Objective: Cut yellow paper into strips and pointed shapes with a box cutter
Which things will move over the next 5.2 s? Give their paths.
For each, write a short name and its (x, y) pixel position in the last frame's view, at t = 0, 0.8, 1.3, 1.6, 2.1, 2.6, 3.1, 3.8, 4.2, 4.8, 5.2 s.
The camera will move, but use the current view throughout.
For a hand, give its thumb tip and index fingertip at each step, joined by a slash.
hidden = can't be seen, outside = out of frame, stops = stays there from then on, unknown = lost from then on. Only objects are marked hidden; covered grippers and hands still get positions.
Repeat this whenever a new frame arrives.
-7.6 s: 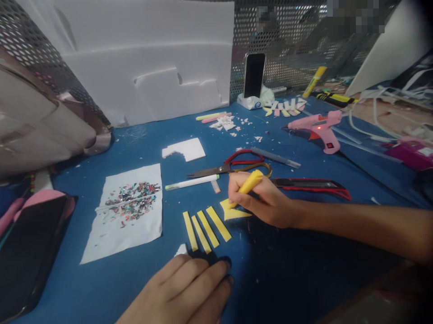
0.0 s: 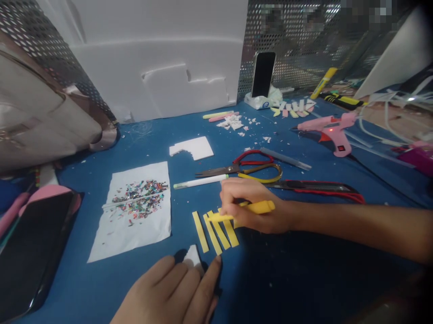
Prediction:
yellow marker: (244, 211) (244, 212) (249, 227) (250, 228) (251, 228) (248, 220) (247, 201) (245, 202) (242, 206) stops
right hand: (227, 209)/(235, 218) (227, 210)/(240, 219) (231, 232)/(243, 236) (232, 238)/(243, 240) (234, 237)/(244, 239) (232, 218)/(244, 227) (235, 189)/(239, 207) (230, 193)/(236, 210) (227, 200)/(236, 211) (226, 206)/(237, 215) (226, 206)/(234, 215)

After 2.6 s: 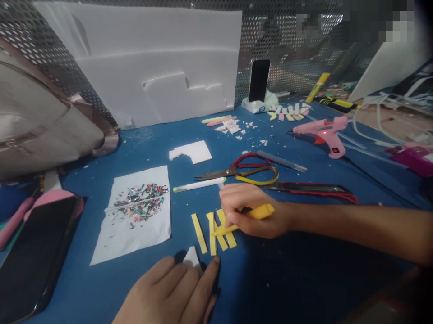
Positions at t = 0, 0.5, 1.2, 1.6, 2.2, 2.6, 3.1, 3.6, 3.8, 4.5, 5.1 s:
yellow marker: (244, 221) (243, 202) (241, 204) (238, 207) (239, 210) (238, 210) (237, 213) (241, 213) (230, 207) (233, 210) (241, 226)
right hand: (228, 219)/(241, 228) (231, 191)/(235, 208) (227, 195)/(233, 211) (224, 202)/(233, 212) (223, 207)/(234, 216) (223, 208)/(231, 217) (223, 210)/(231, 220) (227, 211)/(230, 221) (220, 218)/(209, 215) (224, 221)/(206, 212) (225, 227)/(237, 227)

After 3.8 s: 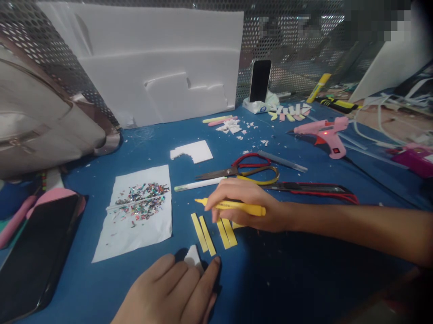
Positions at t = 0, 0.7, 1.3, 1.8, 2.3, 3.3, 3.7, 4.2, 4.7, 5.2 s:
yellow marker: (231, 206) (234, 209) (241, 224) (237, 218) (233, 209) (222, 211) (227, 201) (229, 202) (234, 217) (241, 226)
yellow paper strip: (199, 232) (199, 232) (199, 232) (199, 232) (199, 232) (208, 245) (213, 241) stops
yellow paper strip: (207, 236) (209, 237) (209, 236) (209, 236) (209, 236) (215, 242) (219, 239) stops
right hand: (221, 217)/(210, 214) (225, 219)/(207, 211) (226, 225)/(238, 226) (222, 221)/(233, 223) (223, 215)/(214, 214) (215, 230)/(203, 224) (215, 210)/(209, 212) (220, 219)/(201, 199) (225, 212)/(233, 222) (231, 224)/(237, 235)

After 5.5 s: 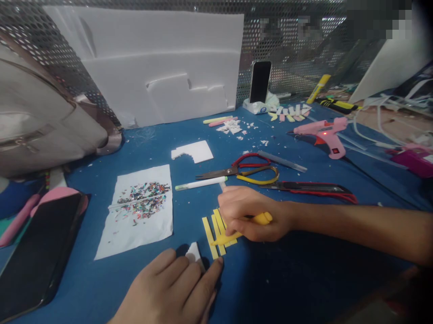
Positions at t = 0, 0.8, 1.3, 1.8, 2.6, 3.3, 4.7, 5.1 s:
yellow marker: (243, 229) (241, 227) (235, 215) (240, 226) stops
yellow paper strip: (210, 238) (207, 233) (206, 230) stops
left hand: (211, 285)/(220, 265) (210, 280)/(217, 259) (212, 278)/(219, 257) (210, 282)/(218, 260) (207, 276)/(215, 256) (207, 277)/(215, 257) (206, 275)/(214, 258) (204, 274)/(213, 257)
right hand: (234, 228)/(240, 237) (229, 224)/(233, 237) (226, 209)/(230, 224) (230, 224)/(232, 237) (228, 228)/(230, 237) (230, 223)/(232, 234) (231, 233)/(232, 238) (231, 229)/(231, 238)

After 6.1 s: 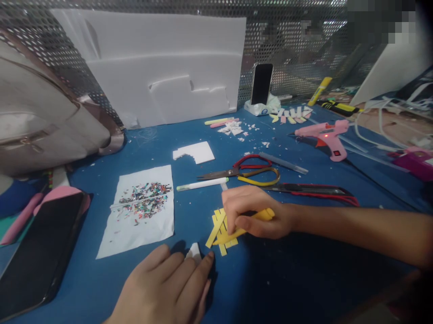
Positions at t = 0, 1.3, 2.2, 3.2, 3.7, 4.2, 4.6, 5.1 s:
yellow marker: (245, 227) (241, 213) (238, 215) (236, 212) (238, 213) (240, 216) (239, 211) (240, 212)
yellow paper strip: (216, 229) (210, 238) stops
yellow paper strip: (220, 237) (220, 237) (220, 237) (220, 237) (220, 237) (220, 237) (222, 245) (222, 245)
left hand: (205, 274)/(213, 260) (203, 280)/(211, 265) (208, 283)/(219, 263) (207, 285)/(218, 265) (207, 283)/(220, 263) (207, 285)/(220, 265) (206, 283)/(219, 264) (228, 316)/(238, 274)
right hand: (237, 226)/(238, 238) (234, 206)/(234, 220) (229, 210)/(231, 221) (225, 207)/(228, 217) (227, 208)/(230, 220) (231, 209)/(232, 224) (232, 202)/(231, 219) (230, 203)/(233, 218)

